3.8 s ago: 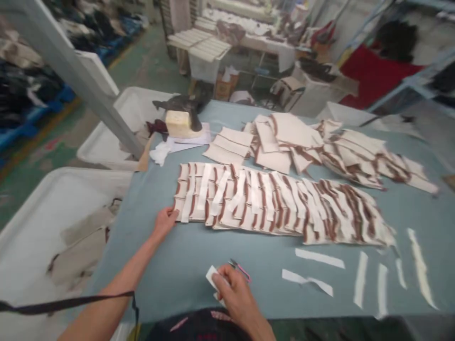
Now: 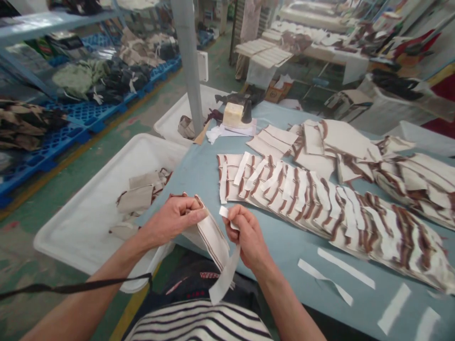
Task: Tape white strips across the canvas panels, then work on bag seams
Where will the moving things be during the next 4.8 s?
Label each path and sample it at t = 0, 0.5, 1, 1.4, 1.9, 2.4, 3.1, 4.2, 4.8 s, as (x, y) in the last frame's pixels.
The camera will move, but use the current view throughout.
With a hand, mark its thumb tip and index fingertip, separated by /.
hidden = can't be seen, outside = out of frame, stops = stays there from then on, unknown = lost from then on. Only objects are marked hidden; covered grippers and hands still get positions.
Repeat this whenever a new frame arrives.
white fabric strip: (227, 269) (232, 286) (251, 280) (243, 277) (231, 275) (234, 269) (235, 251) (244, 267) (239, 239)
cream canvas pouch with brown lining: (212, 237) (204, 239) (230, 249) (222, 251) (215, 248) (214, 245) (217, 258) (227, 265) (219, 233)
left hand: (209, 212)/(193, 224) (213, 243)/(215, 247) (226, 235)/(226, 242) (225, 231)/(215, 239) (210, 226)/(211, 234) (213, 227)/(220, 236) (220, 240)/(214, 251) (233, 234)/(224, 254) (226, 229)/(227, 243)
right hand: (228, 218)/(229, 222) (221, 238)/(218, 239) (229, 236)/(234, 238) (220, 224)/(227, 233) (216, 220)/(219, 232) (221, 224)/(216, 229) (222, 243)/(222, 239) (247, 250)/(238, 250) (238, 229)/(236, 239)

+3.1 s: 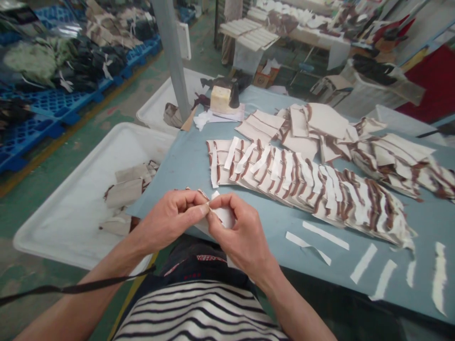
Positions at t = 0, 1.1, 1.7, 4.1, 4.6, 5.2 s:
white fabric strip: (223, 218) (232, 231) (227, 208) hidden (215, 208) (222, 229)
cream canvas pouch with brown lining: (206, 225) (217, 232) (208, 205) (205, 211) (202, 218) (209, 223)
left hand: (209, 208)/(204, 221) (221, 203)/(214, 224) (214, 200)/(217, 214) (213, 192)/(197, 208) (209, 198)/(193, 217) (212, 219)/(211, 225)
right hand: (210, 211)/(210, 209) (235, 216)/(227, 218) (225, 198)/(225, 210) unknown

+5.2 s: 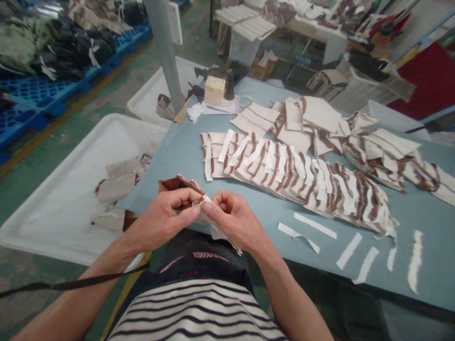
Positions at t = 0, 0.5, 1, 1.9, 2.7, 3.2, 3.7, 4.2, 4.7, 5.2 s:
white fabric strip: (212, 218) (217, 235) (209, 235) (194, 240) (196, 237) (183, 244) (175, 248) (167, 253) hidden hidden
cream canvas pouch with brown lining: (198, 212) (209, 233) (201, 232) (202, 218) (195, 216) (192, 213) (211, 211) (192, 221) (199, 233) (210, 249)
left hand: (201, 209)/(201, 215) (202, 208)/(203, 219) (200, 205)/(205, 216) (185, 211)/(203, 217) (196, 201)/(174, 221) (197, 212)/(186, 225) (204, 230)/(194, 240) (171, 214)/(142, 231) (194, 209)/(192, 193) (214, 208)/(198, 218)
right hand: (196, 202)/(214, 213) (207, 199)/(219, 216) (210, 198)/(207, 189) (200, 212)/(205, 217) (210, 211)/(207, 216) (199, 212)/(202, 224) (218, 224)/(205, 238) (210, 213)/(224, 206) (195, 210)/(215, 206) (220, 209)/(224, 216)

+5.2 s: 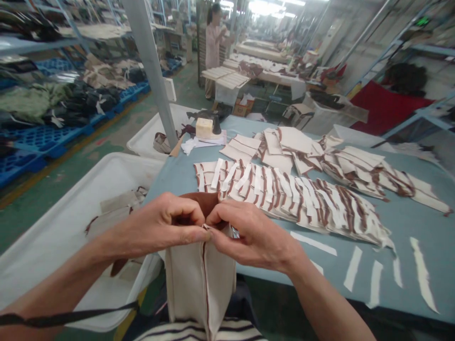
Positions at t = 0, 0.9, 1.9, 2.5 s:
cream canvas pouch with brown lining: (201, 267) (204, 280) (186, 251) (190, 224)
left hand: (204, 230)/(191, 241) (190, 236)/(197, 246) (181, 226)/(163, 240) (166, 195)/(164, 203)
right hand: (209, 231)/(212, 236) (204, 232)/(210, 237) (186, 224)/(200, 226) (202, 200)/(214, 208)

